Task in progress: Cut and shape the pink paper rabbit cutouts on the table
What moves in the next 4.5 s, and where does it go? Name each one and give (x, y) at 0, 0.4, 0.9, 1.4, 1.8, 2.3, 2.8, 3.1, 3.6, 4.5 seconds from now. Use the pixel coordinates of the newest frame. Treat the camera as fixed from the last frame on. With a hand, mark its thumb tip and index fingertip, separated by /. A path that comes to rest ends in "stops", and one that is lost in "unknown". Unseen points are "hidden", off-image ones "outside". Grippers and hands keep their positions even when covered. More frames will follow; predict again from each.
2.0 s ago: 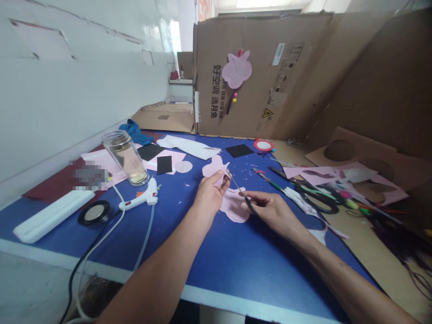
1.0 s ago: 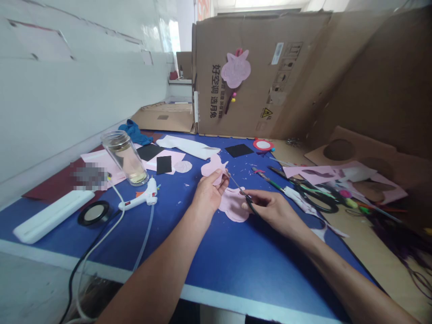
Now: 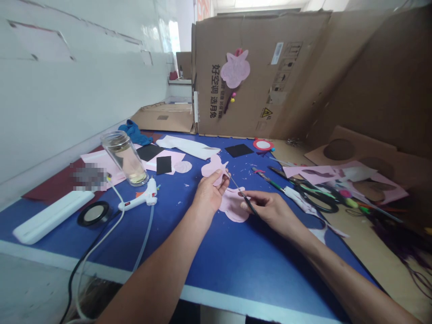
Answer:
small pale pink rabbit cutout: (214, 167) (214, 167) (214, 167) (214, 167) (214, 167) (214, 167) (214, 168) (214, 168) (213, 168) (240, 182)
black-handled scissors: (244, 195) (245, 193) (245, 195) (245, 195) (245, 195) (245, 195) (244, 195) (243, 195) (244, 195) (262, 191)
left hand: (222, 171)/(220, 169) (220, 170)/(220, 169) (221, 170)/(221, 169) (221, 170)/(221, 169) (221, 170)/(220, 170) (221, 170)/(220, 170) (222, 170)/(220, 169) (222, 170)/(220, 170) (220, 170)/(219, 170) (245, 188)/(243, 189)
right hand: (241, 204)/(237, 197) (244, 204)/(240, 194) (244, 205)/(240, 195) (244, 205)/(239, 195) (243, 205)/(239, 196) (243, 205)/(239, 196) (243, 205)/(239, 196) (242, 205)/(239, 197) (244, 202)/(240, 195) (262, 191)/(254, 172)

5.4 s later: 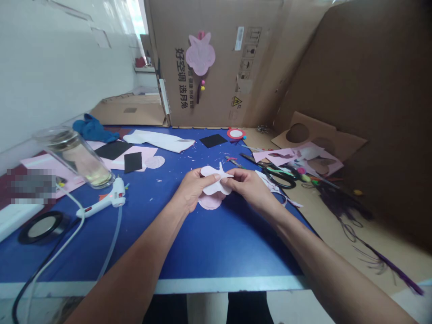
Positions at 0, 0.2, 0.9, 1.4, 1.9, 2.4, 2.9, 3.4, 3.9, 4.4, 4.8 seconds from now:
small pale pink rabbit cutout: (216, 180) (208, 175) (203, 173) (204, 174) (203, 173) (202, 173) (203, 174) (196, 171) (198, 171) stops
black-handled scissors: (236, 181) (234, 182) (234, 181) (220, 188) (220, 182) (227, 180) (229, 182) (228, 178) (221, 176) stops
left hand: (222, 176)/(218, 174) (215, 170)/(210, 171) (208, 167)/(203, 168) (209, 168)/(209, 167) (208, 167)/(207, 164) (207, 168)/(203, 167) (210, 168)/(206, 167) (203, 166)/(197, 167) (207, 164)/(202, 164) stops
right hand: (221, 181)/(222, 182) (232, 181)/(230, 179) (242, 189)/(236, 179) (218, 193)/(215, 188) (215, 190)/(215, 183) (228, 192)/(225, 185) (227, 192)/(223, 186) (226, 189)/(223, 179) (228, 187)/(221, 176) stops

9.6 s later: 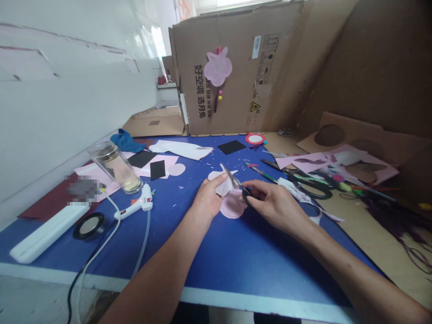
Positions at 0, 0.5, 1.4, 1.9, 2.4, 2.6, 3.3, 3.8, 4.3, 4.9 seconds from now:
small pale pink rabbit cutout: (223, 182) (221, 179) (206, 174) (222, 179) (229, 188) (228, 192) (238, 180) (251, 220) (247, 215) (248, 207)
black-handled scissors: (241, 187) (262, 185) hidden hidden hidden hidden (255, 186) (255, 186) (255, 186) hidden
thin pink rabbit outline strip: (233, 202) (233, 202) (233, 202) (233, 202) (233, 202) (233, 202) (233, 202) (229, 200) (229, 202) (232, 192)
left hand: (229, 173)/(225, 173) (227, 172)/(221, 172) (208, 166)/(203, 166) (226, 171)/(223, 171) (232, 175)/(226, 176) (229, 170)/(226, 175) (221, 170)/(221, 174) (217, 188)/(221, 184) (217, 188)/(219, 189) (219, 184)/(221, 185)
right hand: (246, 197)/(239, 190) (267, 191)/(262, 188) (244, 188)/(240, 186) (229, 183)/(231, 177) (236, 183)/(238, 183) (234, 186)/(237, 186) (245, 177)/(248, 176) (252, 212)/(254, 212) (249, 207)/(250, 206) (252, 199)/(254, 200)

